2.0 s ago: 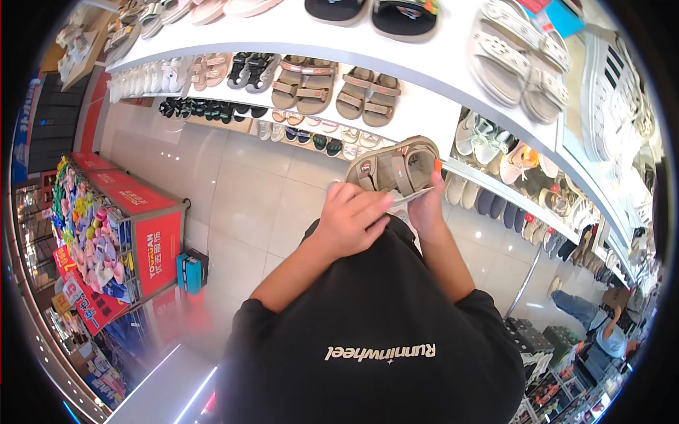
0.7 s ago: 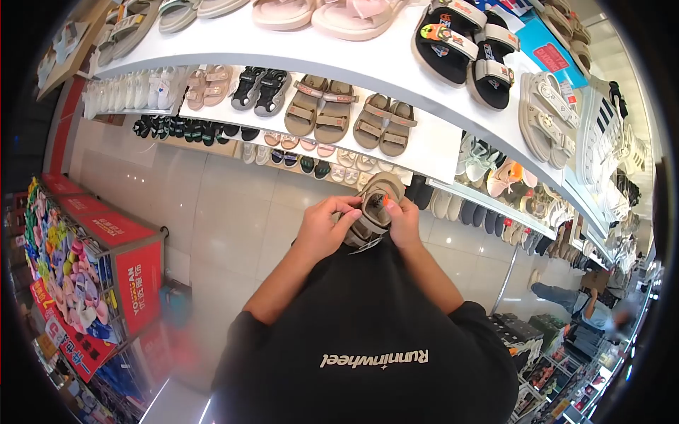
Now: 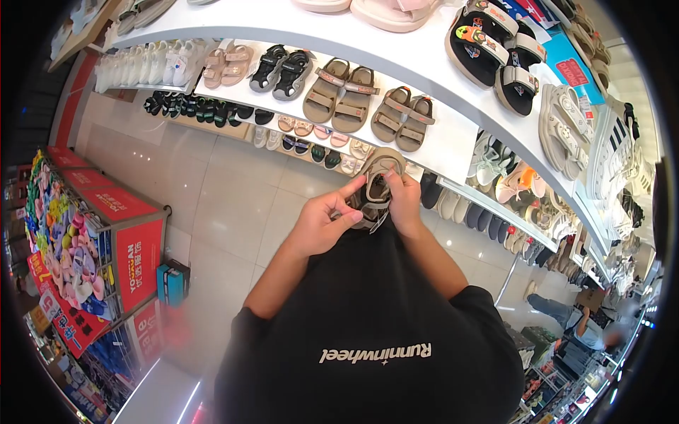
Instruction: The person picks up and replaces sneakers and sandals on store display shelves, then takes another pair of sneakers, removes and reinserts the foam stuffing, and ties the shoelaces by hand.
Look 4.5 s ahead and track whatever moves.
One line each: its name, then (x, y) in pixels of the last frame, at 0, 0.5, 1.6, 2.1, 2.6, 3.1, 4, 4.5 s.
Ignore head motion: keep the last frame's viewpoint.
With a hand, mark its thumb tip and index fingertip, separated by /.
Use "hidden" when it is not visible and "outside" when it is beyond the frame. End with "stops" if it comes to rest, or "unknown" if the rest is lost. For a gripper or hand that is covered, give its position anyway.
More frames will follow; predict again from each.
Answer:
tan strap sandal: (377, 185) (367, 188) (364, 176) (351, 184) (332, 175) (373, 161) (457, 207) (467, 215)
tan strap sandal: hidden (364, 233) (383, 198) (368, 208) (362, 202) (391, 203) (475, 235) (484, 248)
left hand: (357, 215)/(350, 218) (363, 219)/(350, 171) (352, 191)/(341, 159) (347, 217)/(338, 169) (339, 209)/(313, 158) (391, 201)/(354, 146) (465, 236)/(460, 190) (455, 225)/(480, 200)
right hand: (387, 170)/(379, 173) (410, 175)/(372, 166) (370, 206)/(378, 185) (367, 202)/(368, 190) (364, 193)/(368, 169) (389, 204)/(397, 193) (480, 224)/(480, 224) (497, 237)/(495, 237)

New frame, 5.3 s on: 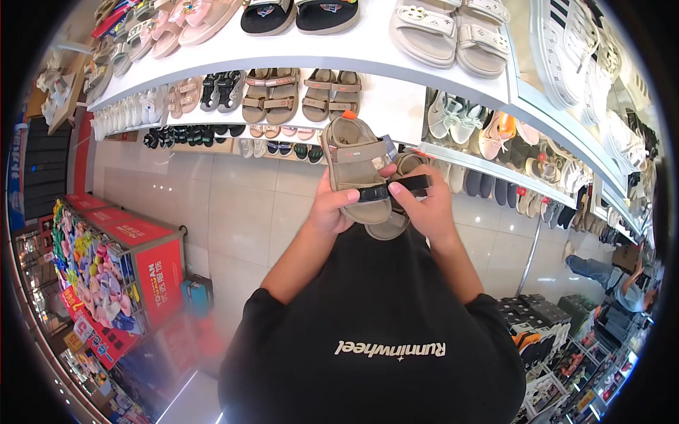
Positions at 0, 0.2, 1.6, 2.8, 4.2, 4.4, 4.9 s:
tan strap sandal: (355, 170) (353, 169) (368, 156) (391, 182) (377, 117) stops
tan strap sandal: (395, 207) (391, 207) (415, 200) (426, 167) (406, 112) (412, 122) (412, 121)
left hand: (357, 192)/(370, 149) (358, 194)/(367, 148) (378, 183)/(338, 128) (382, 191)/(393, 165) (378, 154)/(365, 127) (383, 166)/(366, 139) (385, 159)/(370, 138)
right hand: (393, 188)/(398, 184) (389, 191)/(396, 185) (426, 183)/(432, 169) (424, 175)/(434, 173) (392, 128)/(400, 102) (404, 154)/(419, 128) (404, 150)/(414, 128)

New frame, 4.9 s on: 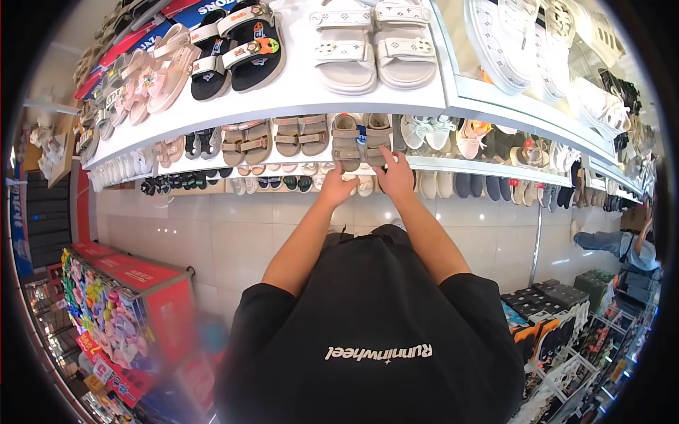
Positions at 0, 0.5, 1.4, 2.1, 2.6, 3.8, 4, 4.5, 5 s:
tan strap sandal: (379, 140) (378, 142) (400, 183) (374, 135) (369, 134) (377, 134) stops
left hand: (359, 181)/(343, 163) (348, 174)/(329, 158) (365, 159)/(364, 133) (359, 179)/(358, 151) (353, 190)/(350, 157) (287, 255)/(288, 259) (297, 239)/(297, 242) (334, 219)/(331, 219) (367, 220)/(362, 220)
right hand: (376, 169)/(381, 146) (378, 165)/(385, 150) (396, 197)/(403, 185) (375, 165)/(373, 155) (372, 153)/(366, 147) (387, 184)/(394, 171) (403, 167)/(408, 152) (487, 200)/(489, 192) (513, 222)/(514, 216)

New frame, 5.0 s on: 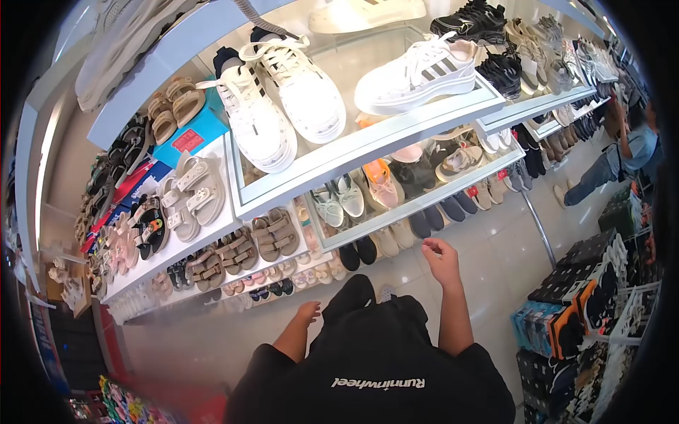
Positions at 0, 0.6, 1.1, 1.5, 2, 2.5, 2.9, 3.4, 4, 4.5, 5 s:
white sneaker with navy stripes: (255, 114) (255, 114) (249, 109) (251, 110) (250, 217) (268, 266) (246, 274) (229, 290) (241, 311) (300, 275) (324, 257)
white sneaker with navy stripes and price tag: (302, 88) (302, 88) (292, 77) (299, 79) (365, 148) (355, 234) (321, 259) (302, 292) (312, 313) (404, 243) (400, 223)
left hand: (319, 302)/(318, 303) (348, 254)/(351, 226) (278, 126)/(246, 112) (274, 128)/(228, 120) (228, 290)/(263, 213) (264, 348)/(278, 273) (272, 326)/(227, 289) (255, 329)/(203, 306) (257, 366)/(242, 313) (290, 341)/(319, 266) (359, 315)/(342, 261)
right hand: (423, 249)/(424, 242) (378, 203)/(385, 162) (297, 130)/(326, 70) (301, 125)/(339, 66) (403, 242)/(380, 173) (369, 309)/(344, 238) (325, 333)/(320, 260) (312, 337)/(312, 295) (336, 362)/(308, 297) (432, 283)/(397, 246) (409, 274)/(396, 231)

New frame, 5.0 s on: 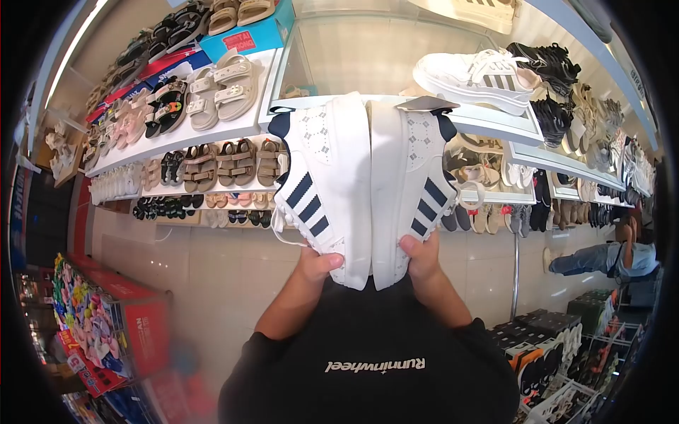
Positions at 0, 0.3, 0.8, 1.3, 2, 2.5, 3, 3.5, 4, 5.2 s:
white sneaker with navy stripes: (327, 191) (316, 193) (289, 199) (299, 196) (271, 184) (277, 145) (296, 72) (302, 83) (305, 95) (291, 135)
white sneaker with navy stripes and price tag: (411, 191) (403, 186) (398, 186) (404, 187) (409, 216) (394, 237) (415, 241) (429, 237) (412, 227) (346, 246)
left hand: (338, 258)/(341, 202) (323, 266)/(325, 206) (293, 271)/(283, 215) (292, 234)/(242, 215) (293, 244)/(250, 200) (306, 201)/(259, 158) (327, 110)/(276, 72) (329, 119)/(279, 78) (297, 118)/(264, 92) (334, 263)/(359, 221)
right hand: (399, 240)/(402, 197) (391, 240)/(391, 195) (383, 244)/(391, 195) (378, 230)/(411, 193) (412, 264)/(410, 217) (397, 279)/(393, 239) (411, 276)/(417, 239) (422, 266)/(431, 235) (405, 256)/(425, 223) (361, 253)/(369, 233)

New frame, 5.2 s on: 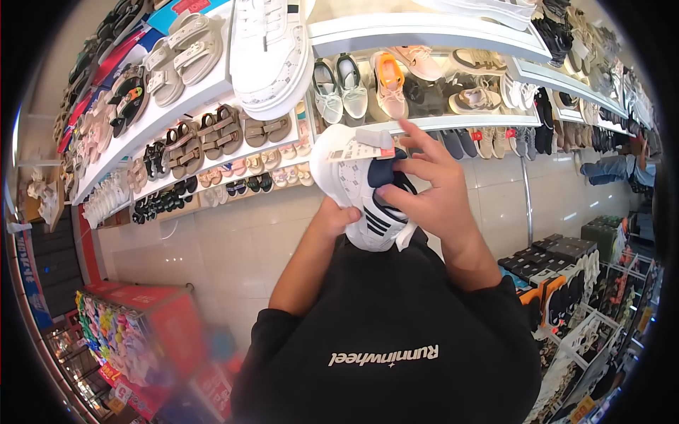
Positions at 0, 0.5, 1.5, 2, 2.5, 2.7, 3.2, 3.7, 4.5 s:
white sneaker with navy stripes and price tag: (364, 189) (342, 210) (288, 211) (313, 204) (326, 204) (336, 204) (327, 206) (334, 209) (335, 204)
white foam shoe insert: hidden hidden (395, 179) (363, 187) (327, 185) (326, 175) (369, 192) (361, 188) (350, 180)
left hand: (355, 212)/(371, 158) (328, 222)/(329, 180) (236, 186)/(256, 150) (265, 164)/(289, 134) (282, 154)/(308, 131) (289, 152)/(313, 134) (279, 157)/(304, 138) (292, 153)/(321, 134) (298, 155)/(322, 130)
right hand: (385, 194)/(390, 168) (356, 198)/(348, 179) (405, 197)/(415, 142) (373, 205)/(378, 168) (342, 191)/(325, 169) (337, 190)/(323, 162) (384, 200)/(332, 182) (365, 206)/(324, 175) (343, 196)/(353, 158)

